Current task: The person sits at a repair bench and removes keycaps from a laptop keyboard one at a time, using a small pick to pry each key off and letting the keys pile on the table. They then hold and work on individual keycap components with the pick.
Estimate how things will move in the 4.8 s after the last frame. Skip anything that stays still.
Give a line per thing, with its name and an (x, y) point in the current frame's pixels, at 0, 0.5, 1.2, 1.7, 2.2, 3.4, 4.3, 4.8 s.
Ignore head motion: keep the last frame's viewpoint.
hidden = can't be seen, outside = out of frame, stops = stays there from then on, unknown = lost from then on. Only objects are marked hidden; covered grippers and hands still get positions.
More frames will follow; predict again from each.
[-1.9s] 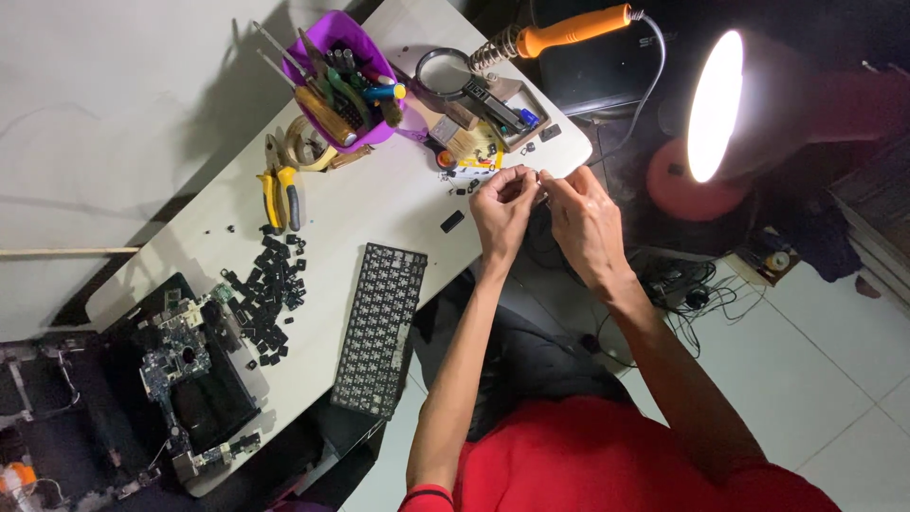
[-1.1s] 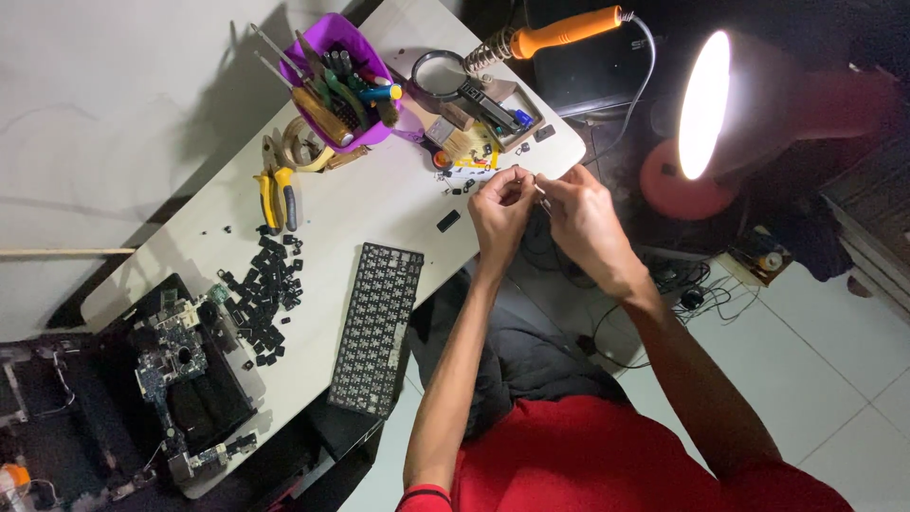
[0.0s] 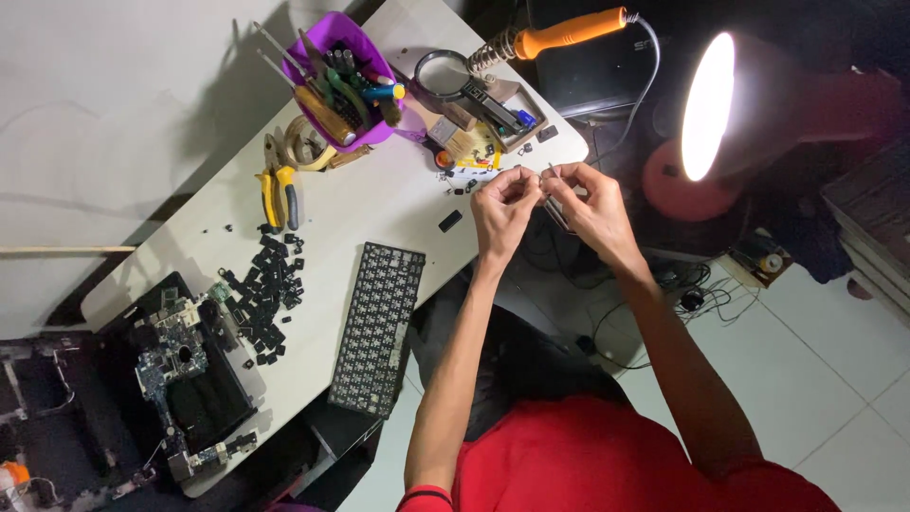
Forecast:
thin metal pick tool: (556, 203) (567, 177) (569, 175) (571, 173) (573, 173) (572, 174) (568, 169) (569, 167)

